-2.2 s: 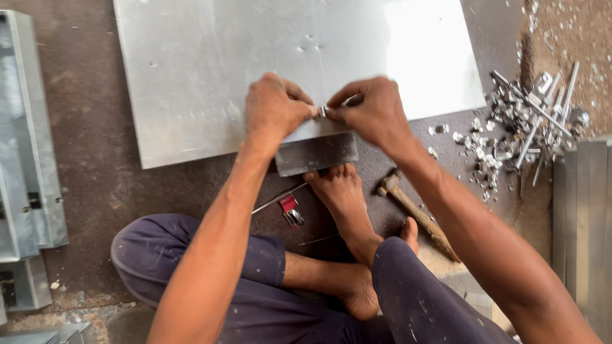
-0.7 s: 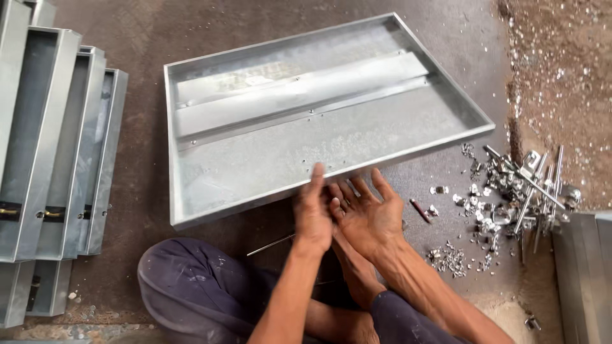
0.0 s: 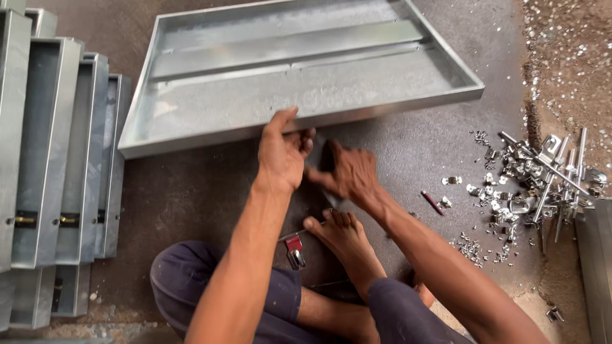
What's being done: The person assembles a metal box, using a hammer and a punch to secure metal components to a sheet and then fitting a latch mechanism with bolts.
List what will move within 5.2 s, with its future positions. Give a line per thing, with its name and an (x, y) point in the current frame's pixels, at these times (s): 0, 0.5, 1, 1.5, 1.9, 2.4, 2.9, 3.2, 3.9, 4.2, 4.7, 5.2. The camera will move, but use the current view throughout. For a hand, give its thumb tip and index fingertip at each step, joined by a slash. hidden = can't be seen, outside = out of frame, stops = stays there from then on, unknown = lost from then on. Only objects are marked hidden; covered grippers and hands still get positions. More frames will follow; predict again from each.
galvanized sheet metal door panel: (296, 72) (287, 104) (288, 108) (281, 110) (284, 105) (289, 105) (288, 101) (285, 109) (295, 90) (307, 90) (310, 89) (311, 98)
wooden-handled hammer: (420, 258) (420, 258) (420, 258) (427, 251) (374, 210) (352, 201) (493, 220) (377, 171) (365, 170) (357, 189) (460, 236) (413, 234)
left hand: (290, 109)/(295, 111) (304, 188)/(307, 185) (312, 197)/(313, 195) (310, 198)/(304, 184) (312, 196)/(307, 185) (313, 198)/(304, 186) (315, 198)/(299, 188) (298, 196)/(296, 186) (312, 183)/(299, 171) (310, 185)/(296, 170) (312, 191)/(295, 174) (346, 206)/(340, 206)
right hand: (305, 172)/(329, 149) (386, 169)/(387, 173) (391, 193)/(391, 194) (454, 293)/(460, 285) (402, 252)/(399, 252) (390, 233)/(389, 241) (413, 235)/(414, 247) (394, 213)/(403, 224) (394, 216)/(397, 227) (385, 228)/(395, 248) (396, 237)/(401, 245) (425, 280)/(438, 281)

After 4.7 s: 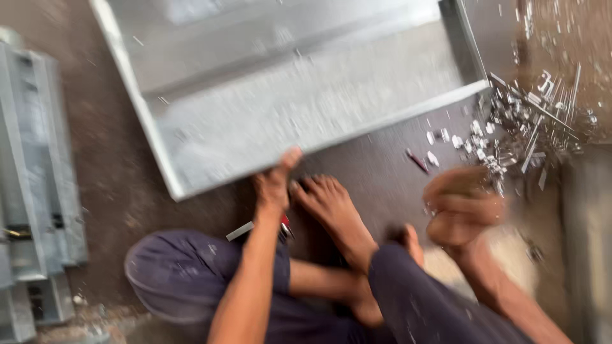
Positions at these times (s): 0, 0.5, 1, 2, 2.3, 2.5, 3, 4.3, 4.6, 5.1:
galvanized sheet metal door panel: (287, 43) (290, 54) (290, 54) (290, 54) (290, 54) (290, 54) outside (327, 69) (324, 66) (320, 64)
wooden-handled hammer: (488, 201) (414, 195) (402, 196) stops
small steel latch bracket: hidden hidden hidden (384, 177) (370, 181) (368, 184) (340, 91) hidden hidden hidden
left hand: (301, 160)/(279, 142) (338, 171)/(332, 171) (415, 159)/(423, 154) (378, 180)/(383, 173) (367, 179)/(369, 172) (358, 187)/(354, 167) (260, 16)/outside (322, 128)/(324, 87) (337, 184)/(327, 178) (306, 160)/(306, 161)
right hand: (394, 197)/(398, 204) (419, 231)/(431, 229) (465, 184)/(464, 183) (410, 178)/(406, 169) (378, 186)/(373, 178) (374, 187)/(369, 179) (356, 98)/(355, 82) (398, 90)/(356, 95) (352, 130)/(361, 139) (348, 145)/(353, 150)

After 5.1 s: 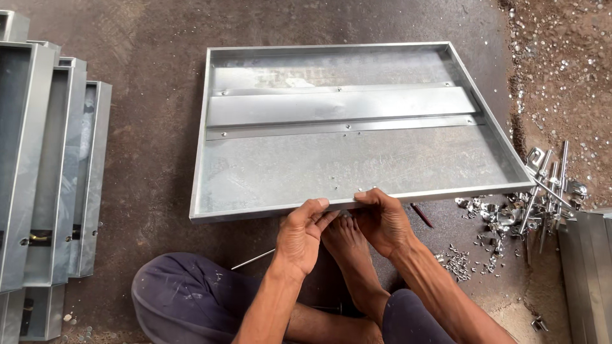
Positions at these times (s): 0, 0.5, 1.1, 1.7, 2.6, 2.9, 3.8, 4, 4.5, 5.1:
galvanized sheet metal door panel: (344, 119) (345, 116) (345, 117) (348, 119) (348, 80) (265, 33) outside outside outside (360, 43)
small steel latch bracket: hidden hidden hidden hidden hidden hidden outside outside outside (352, 74)
left hand: (320, 202)/(320, 203) (320, 205)/(318, 205) (325, 208)/(323, 208) (325, 208)/(322, 211) (374, 110)/(336, 93) (387, 44)/(350, 48) outside/(359, 4) outside/(356, 10) outside (338, 76)/(331, 67)
right hand: (361, 194)/(365, 200) (358, 197)/(360, 205) (358, 200)/(354, 209) (360, 202)/(356, 211) (435, 58)/(423, 77) outside/(464, 26) outside (400, 1)/outside outside (406, 99)/(408, 98)

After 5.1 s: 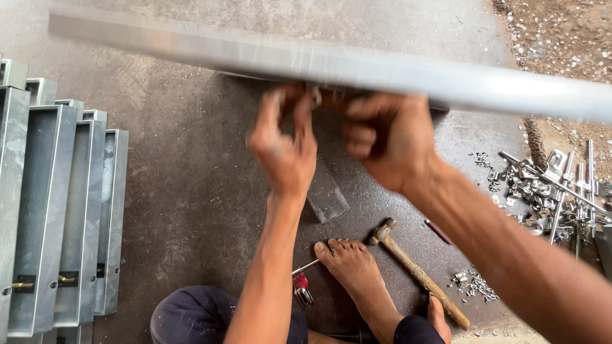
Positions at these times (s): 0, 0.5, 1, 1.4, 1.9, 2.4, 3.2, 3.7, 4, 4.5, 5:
galvanized sheet metal door panel: (325, 67) (320, 148) (313, 142) (323, 127) (328, 86) (313, 86) (342, 93) (341, 106) (329, 161) (342, 152) (343, 150)
small steel latch bracket: hidden hidden hidden hidden (340, 53) (341, 21) (354, 73) (358, 96) hidden hidden hidden
small steel latch bracket: (315, 95) (314, 234) (310, 268) (318, 261) (331, 117) (294, 50) (302, 102) (307, 126) hidden hidden hidden
left hand: (301, 98)/(294, 91) (303, 236)/(303, 233) (304, 269)/(306, 261) (258, 171)/(265, 161) (288, 56)/(272, 33) (277, 48)/(258, 5) (295, 103)/(297, 32) (301, 120)/(300, 66) (306, 202)/(320, 182) (331, 258)/(328, 255) (320, 229)/(323, 229)
right hand: (363, 108)/(366, 107) (331, 228)/(336, 234) (318, 269)/(316, 263) (327, 263)/(323, 258) (334, 135)/(338, 120) (301, 66)/(305, 53) (308, 111)/(313, 99) (317, 131)/(326, 114) (375, 194)/(340, 198) (360, 218)/(368, 227) (366, 221)/(374, 231)

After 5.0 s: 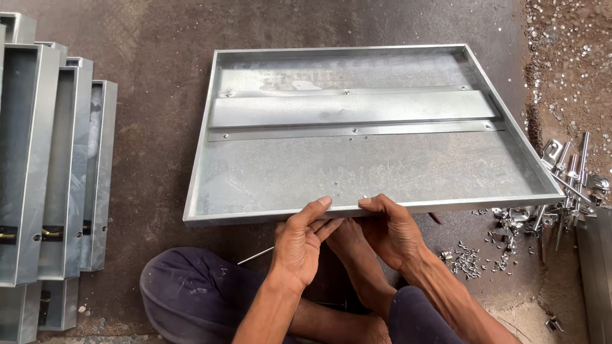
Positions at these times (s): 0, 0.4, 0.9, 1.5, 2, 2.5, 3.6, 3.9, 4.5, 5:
galvanized sheet metal door panel: (354, 124) (351, 109) (329, 126) (330, 121) (332, 128) (334, 126) (336, 124) (343, 109) (331, 105) (339, 113)
wooden-handled hammer: (404, 251) (404, 251) (404, 251) (407, 245) (424, 264) (386, 217) (428, 253) (414, 243) (365, 209) (365, 209)
left hand: (324, 204)/(325, 204) (320, 185)/(320, 185) (330, 219)/(333, 211) (337, 218)/(326, 198) (332, 225)/(328, 211) (327, 225)/(326, 216) (327, 217)/(328, 214) (318, 174)/(317, 175) (312, 182)/(306, 193) (331, 232)/(315, 209)
right hand: (367, 200)/(374, 211) (364, 178)/(366, 187) (408, 199)/(435, 187) (426, 274)/(434, 262) (453, 301)/(457, 287) (404, 263)/(398, 258) (452, 291)/(461, 286) (327, 192)/(337, 177) (363, 190)/(363, 167) (371, 201)/(367, 183)

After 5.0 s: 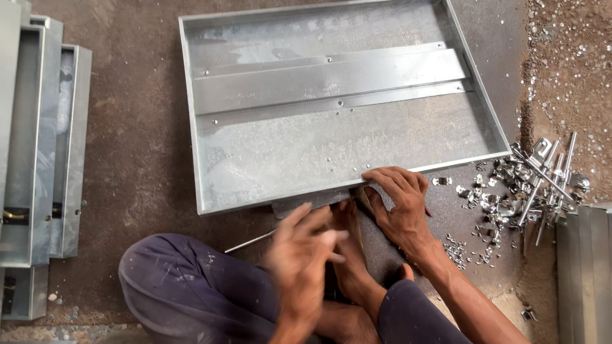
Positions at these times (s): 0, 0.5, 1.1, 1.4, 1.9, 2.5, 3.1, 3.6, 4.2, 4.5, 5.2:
galvanized sheet metal door panel: (337, 96) (322, 91) (324, 89) (329, 91) (330, 86) (329, 84) (376, 83) (410, 111) (401, 84) (386, 96) (344, 129)
wooden-handled hammer: (368, 203) (368, 203) (378, 234) (355, 216) (519, 268) (397, 233) (393, 226) (411, 265) stops
latch rod with red hasp: (252, 241) (252, 241) (252, 241) (252, 241) (252, 241) (252, 241) (252, 241) (252, 241) (252, 241) (292, 276) (413, 234)
small steel latch bracket: hidden hidden hidden hidden hidden hidden hidden (255, 49) (290, 63) (293, 69) (284, 125)
small steel latch bracket: hidden hidden hidden hidden hidden hidden hidden (267, 70) (308, 82) (307, 89) (295, 152)
left hand: (330, 230)/(312, 203) (238, 178)/(221, 175) (235, 180)/(221, 178) (241, 176)/(218, 173) (238, 176)/(218, 174) (234, 178)/(216, 177) (217, 125)/(221, 33) (234, 200)/(247, 194) (316, 238)/(321, 231) (327, 231)/(326, 217) (364, 189)/(368, 175)
right hand: (367, 192)/(365, 174) (369, 209)/(375, 191) (407, 272)/(402, 263) (393, 246)/(393, 259) (403, 256)/(404, 251) (400, 262)/(403, 268) (398, 248)/(403, 234) (438, 226)/(426, 223) (453, 156)/(443, 157) (416, 157)/(406, 157) (443, 260)/(437, 250)

